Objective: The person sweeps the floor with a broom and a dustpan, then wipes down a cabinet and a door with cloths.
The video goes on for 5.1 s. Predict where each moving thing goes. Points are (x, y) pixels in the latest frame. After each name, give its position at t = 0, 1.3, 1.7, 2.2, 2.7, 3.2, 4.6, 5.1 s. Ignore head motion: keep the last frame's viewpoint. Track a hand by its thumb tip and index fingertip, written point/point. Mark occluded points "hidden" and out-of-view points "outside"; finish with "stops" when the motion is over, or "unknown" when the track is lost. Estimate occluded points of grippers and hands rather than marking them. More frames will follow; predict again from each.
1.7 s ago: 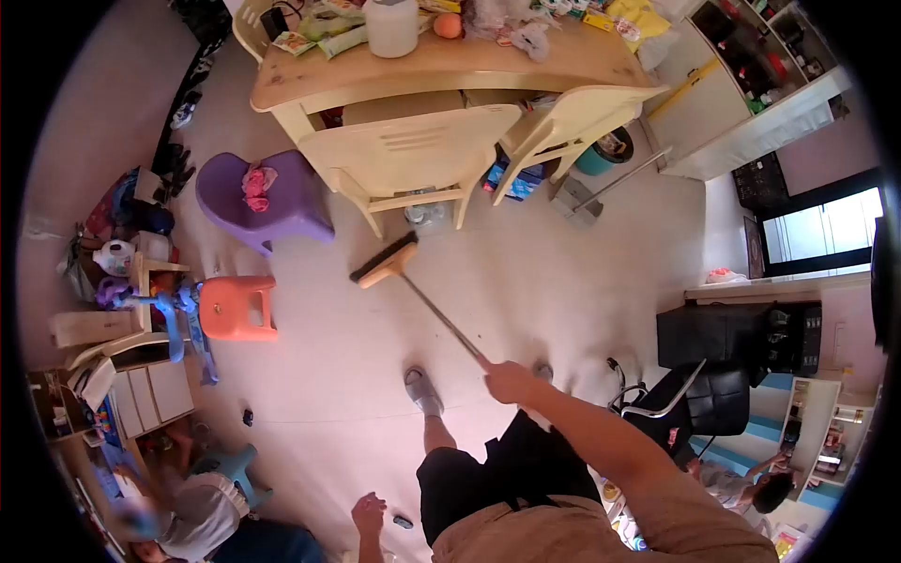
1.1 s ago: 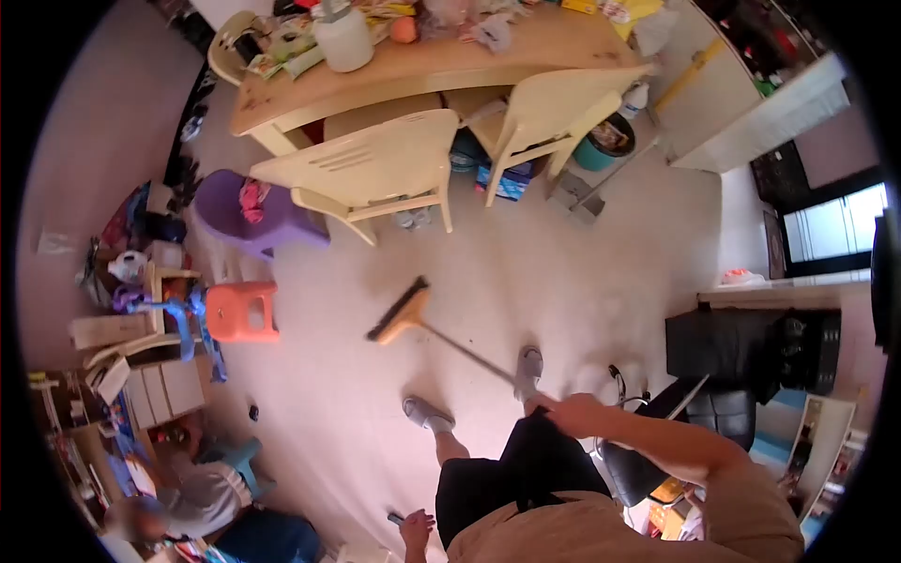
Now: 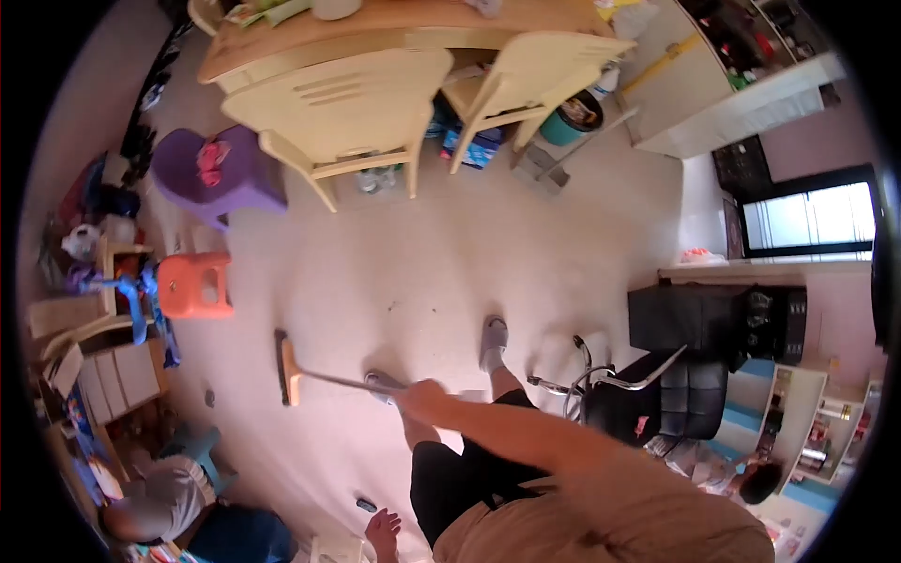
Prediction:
broom with orange head and metal handle: (296, 370) (549, 268) (576, 226) (577, 242) (610, 242) (545, 218) (497, 355) (462, 377)
gray long-handled dustpan: (541, 170) (541, 170) (541, 170) (550, 179) (486, 204) (353, 279) (336, 360) (321, 372)
left hand: (382, 513)/(385, 510) (455, 330)/(449, 331) (638, 108)/(622, 98) (616, 121)/(605, 124) (477, 229)/(469, 240) (322, 369)/(315, 385) (273, 511)/(272, 521) (242, 503)/(240, 506)
right hand: (405, 404)/(399, 397) (616, 417)/(609, 402) (578, 376)/(584, 359) (559, 400)/(561, 396) (563, 354)/(564, 353) (541, 366)/(542, 356) (449, 484)/(468, 469) (485, 548)/(498, 532)

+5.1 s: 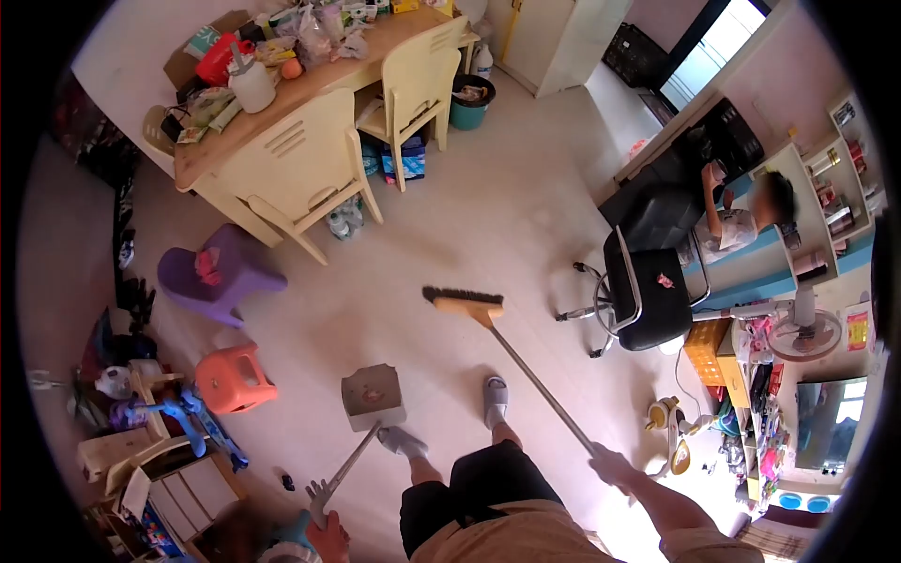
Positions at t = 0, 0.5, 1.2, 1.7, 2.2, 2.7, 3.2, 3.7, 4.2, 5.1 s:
broom with orange head and metal handle: (479, 314) (479, 357) (462, 383) (443, 362) (416, 372) (442, 310) (460, 318) (449, 320) (476, 302) (478, 314)
gray long-handled dustpan: (373, 397) (357, 400) (374, 386) (352, 401) (364, 412) (388, 399) (409, 383) (425, 373) (430, 366) (446, 354)
left hand: (330, 513)/(331, 520) (341, 520)/(330, 519) (326, 511)/(329, 520) (332, 526)/(332, 535) (339, 531)/(339, 539) (361, 524)/(354, 523) (390, 487)/(388, 499) (406, 466)/(398, 478) (421, 440)/(412, 450) (450, 402)/(438, 414)
right hand: (589, 463)/(593, 443) (586, 462)/(591, 456) (576, 484)/(580, 472) (559, 476)/(568, 470) (545, 344)/(552, 340) (586, 330)/(589, 331) (575, 407)/(581, 415) (577, 393)/(579, 395) (629, 386)/(642, 388) (537, 445)/(533, 412)

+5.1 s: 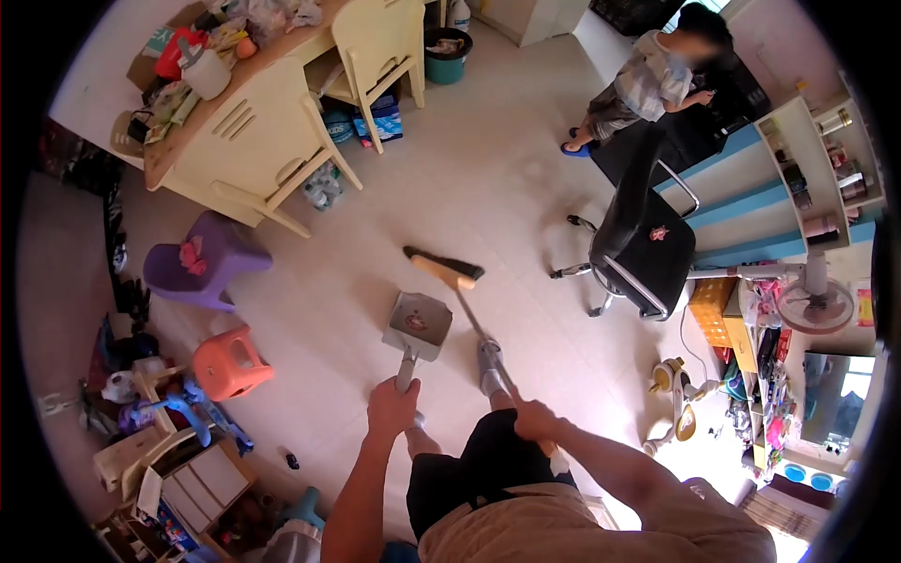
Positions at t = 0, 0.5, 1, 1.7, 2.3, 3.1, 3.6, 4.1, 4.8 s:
broom with orange head and metal handle: (452, 279) (426, 287) (412, 329) (392, 300) (335, 300) (360, 408) (315, 383) (353, 417) (408, 303)
gray long-handled dustpan: (417, 325) (414, 327) (412, 338) (395, 355) (389, 372) (363, 427) (380, 415) (391, 449) (407, 428)
left hand: (416, 381)/(405, 395) (410, 391)/(401, 401) (402, 397)/(394, 406) (389, 431)/(386, 442) (390, 479)/(397, 493) (377, 505)/(387, 514) (394, 510)/(402, 520) (402, 536)/(410, 544) (423, 525)/(419, 537)
right hand: (521, 422)/(518, 385) (548, 434)/(534, 400) (541, 456)/(527, 423) (502, 422)/(491, 387) (481, 392)/(465, 367) (500, 456)/(473, 434) (462, 429)/(440, 409) (468, 462)/(453, 445) (524, 422)/(520, 392)

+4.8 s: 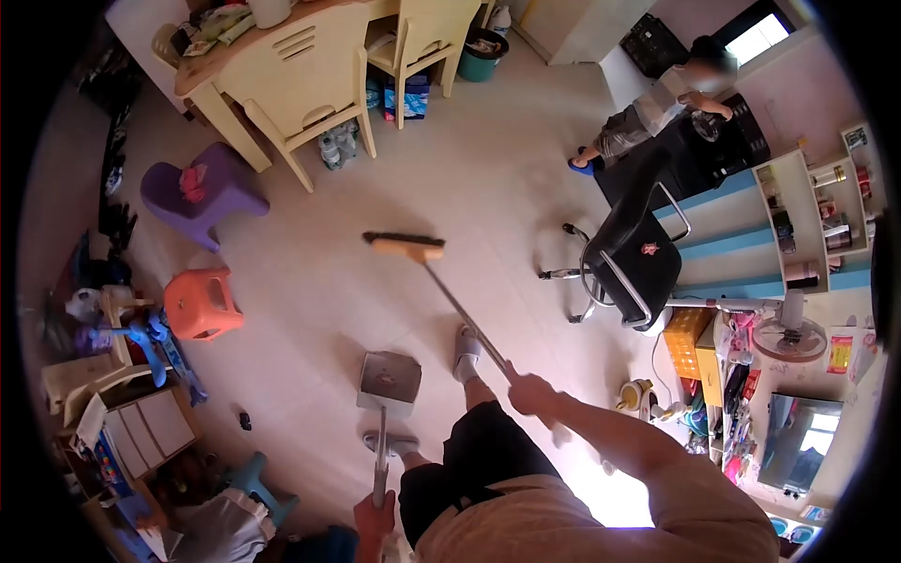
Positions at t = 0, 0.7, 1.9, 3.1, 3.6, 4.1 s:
broom with orange head and metal handle: (415, 253) (395, 376) (513, 53) (561, 7) (614, 42) (602, 43)
gray long-handled dustpan: (389, 383) (398, 385) (429, 92) (521, 15) (534, 19) (556, 28)
left hand: (390, 493)/(383, 507) (382, 493)/(371, 499) (390, 157)/(373, 178) (524, 29)/(513, 37) (533, 27)/(521, 32) (548, 24)/(540, 24)
right hand: (511, 391)/(510, 362) (528, 467)/(514, 450) (577, 113)/(578, 119) (610, 39)/(606, 43) (627, 64)/(626, 66) (599, 55)/(600, 60)

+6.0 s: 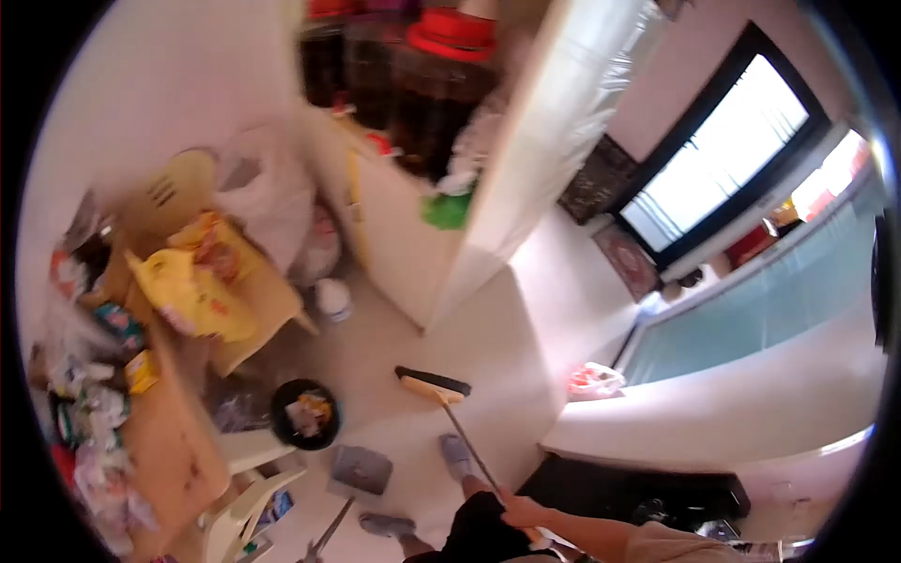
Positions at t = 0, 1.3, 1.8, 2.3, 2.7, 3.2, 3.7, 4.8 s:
broom with orange head and metal handle: (439, 396) (363, 405) (336, 486) (356, 495) (374, 416) (355, 362) (361, 377) (305, 347)
gray long-handled dustpan: (359, 473) (335, 491) (333, 523) outside (322, 530) (361, 457) (327, 418) (314, 404)
left hand: (322, 561)/outside outside outside outside outside (379, 543)/(376, 554) (349, 505)/(348, 514) (338, 478)/(341, 492)
right hand: (503, 515)/(503, 494) (489, 492)/(471, 463) (487, 517)/(482, 502) (485, 443)/(485, 441) (493, 344)/(497, 341) (514, 329)/(512, 322) (501, 441)/(484, 416) (430, 347)/(413, 339)

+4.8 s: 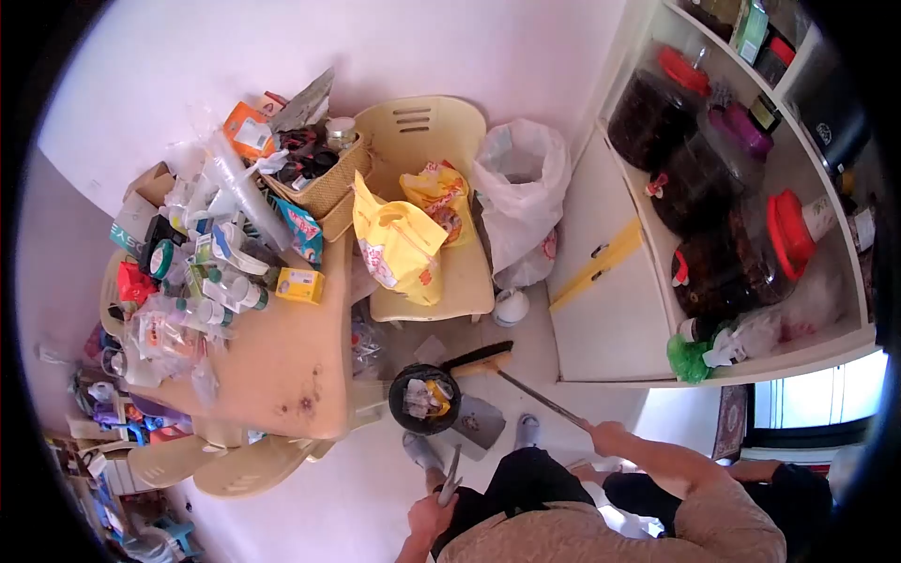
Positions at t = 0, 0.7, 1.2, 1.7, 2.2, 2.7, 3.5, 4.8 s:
broom with orange head and metal handle: (490, 366) (423, 330) (477, 356) (509, 346) (530, 391) (530, 379) (573, 452) (546, 446)
gray long-handled dustpan: (474, 426) (468, 419) (474, 423) (491, 422) (490, 420) (496, 446) (553, 510) (498, 482)
white paper scrap: (429, 350) (429, 348) (465, 369) (511, 395) (510, 399) (517, 413) (557, 461) (537, 461)
left hand: (457, 497)/(444, 502) (454, 490)/(442, 499) (447, 489)/(435, 493) (450, 487)/(436, 491) (452, 486)/(437, 493) (443, 509)/(430, 508) (491, 548)/(471, 543) (461, 507)/(442, 500)
right hand: (593, 438)/(583, 421) (529, 355)/(521, 345) (602, 415)/(579, 392) (604, 444)/(594, 422) (619, 483)/(609, 462) (544, 501)/(554, 474) (588, 538)/(590, 522) (511, 550)/(517, 540)

